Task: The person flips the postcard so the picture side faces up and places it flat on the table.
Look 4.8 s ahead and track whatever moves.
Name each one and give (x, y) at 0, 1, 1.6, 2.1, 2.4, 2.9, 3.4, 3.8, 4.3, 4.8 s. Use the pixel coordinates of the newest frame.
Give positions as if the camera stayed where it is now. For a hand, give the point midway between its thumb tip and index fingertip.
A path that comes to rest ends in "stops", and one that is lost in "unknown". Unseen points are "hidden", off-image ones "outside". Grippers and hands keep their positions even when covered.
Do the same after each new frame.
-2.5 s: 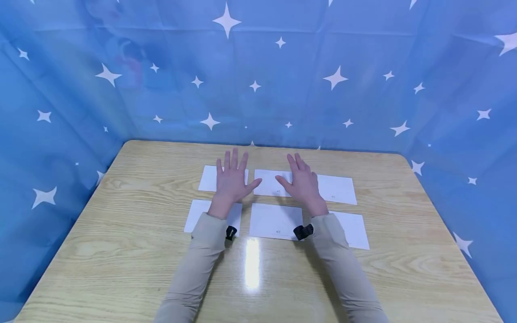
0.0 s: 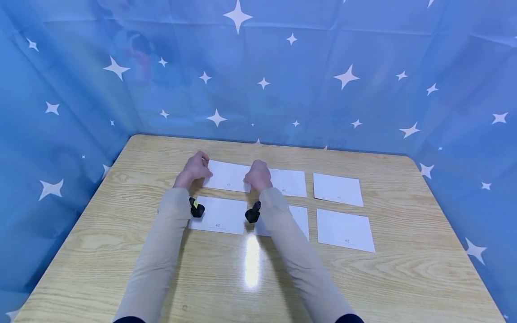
red postcard with four large characters: (227, 176) (226, 166) (226, 163) (228, 167) (228, 171) (226, 174) stops
left hand: (216, 167) (210, 162) (209, 162) (210, 166) (211, 167) (213, 169) (214, 171) (215, 173) (213, 169) (241, 168)
right hand: (252, 179) (254, 165) (256, 164) (257, 168) (257, 168) (255, 172) (254, 175) (254, 178) (260, 172) (285, 170)

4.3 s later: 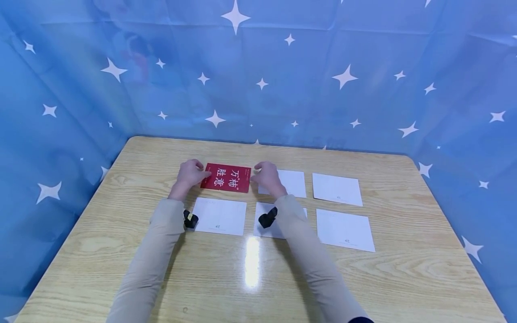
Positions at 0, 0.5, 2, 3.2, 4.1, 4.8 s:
left hand: (212, 170) (240, 169) (271, 174) stops
right hand: (259, 172) (284, 170) (306, 179) (309, 177) (313, 178) (315, 175)

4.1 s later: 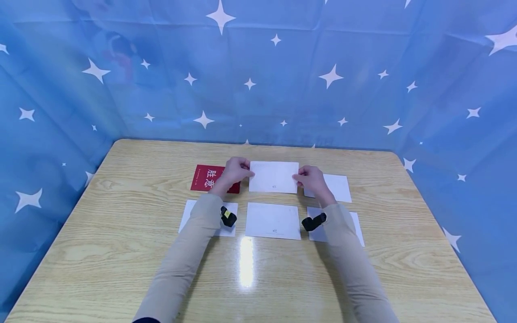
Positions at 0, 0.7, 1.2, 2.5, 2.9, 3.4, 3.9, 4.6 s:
left hand: (260, 170) (259, 171) (258, 175) (261, 184) (261, 182) (280, 178) (309, 186) (319, 188)
right hand: (302, 177) (304, 173) (304, 178) (297, 182) (298, 183) (314, 177) (348, 184) (355, 191)

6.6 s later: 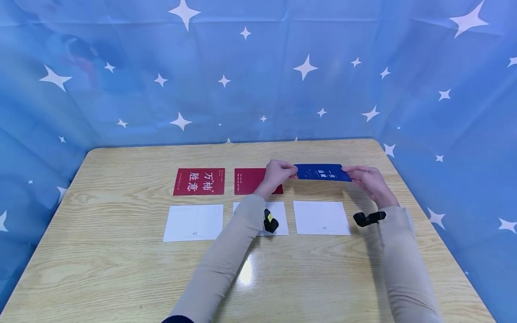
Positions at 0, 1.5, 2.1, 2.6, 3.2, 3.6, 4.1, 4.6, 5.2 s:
dark blue postcard: (322, 172) (314, 181) stops
left hand: (304, 170) (304, 183) (290, 178) (261, 173) (227, 182) (203, 192) (179, 205) (176, 211) (176, 211)
right hand: (352, 171) (341, 180) (339, 176) (315, 175) (279, 182) (252, 193) (231, 205) (225, 210) (225, 214)

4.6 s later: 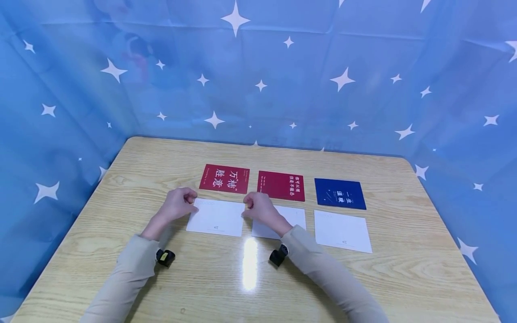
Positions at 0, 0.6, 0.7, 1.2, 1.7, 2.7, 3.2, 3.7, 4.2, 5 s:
pale pink postcard with three text lines: (217, 217) (216, 217) (216, 217) (216, 218) (212, 217) (217, 202) (217, 207) (216, 212) stops
right hand: (248, 209) (248, 213) (248, 213) (248, 212) (244, 210) (248, 210) (250, 209) (248, 215) (249, 226) (252, 211)

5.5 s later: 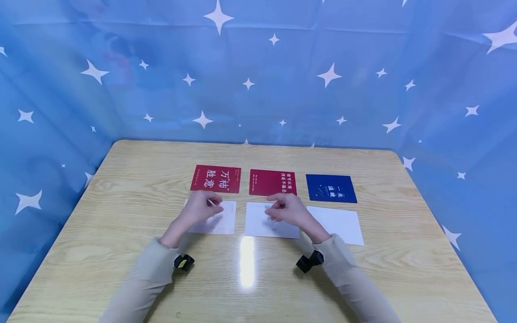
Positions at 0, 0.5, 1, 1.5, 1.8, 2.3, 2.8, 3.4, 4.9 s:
left hand: (228, 205) (252, 206) (254, 210) (255, 210) (255, 208) (254, 210) (254, 209) (253, 209) (256, 217)
right hand: (272, 207) (293, 209) (298, 211) (298, 213) (298, 212) (302, 214) (305, 213) (310, 215) (305, 220)

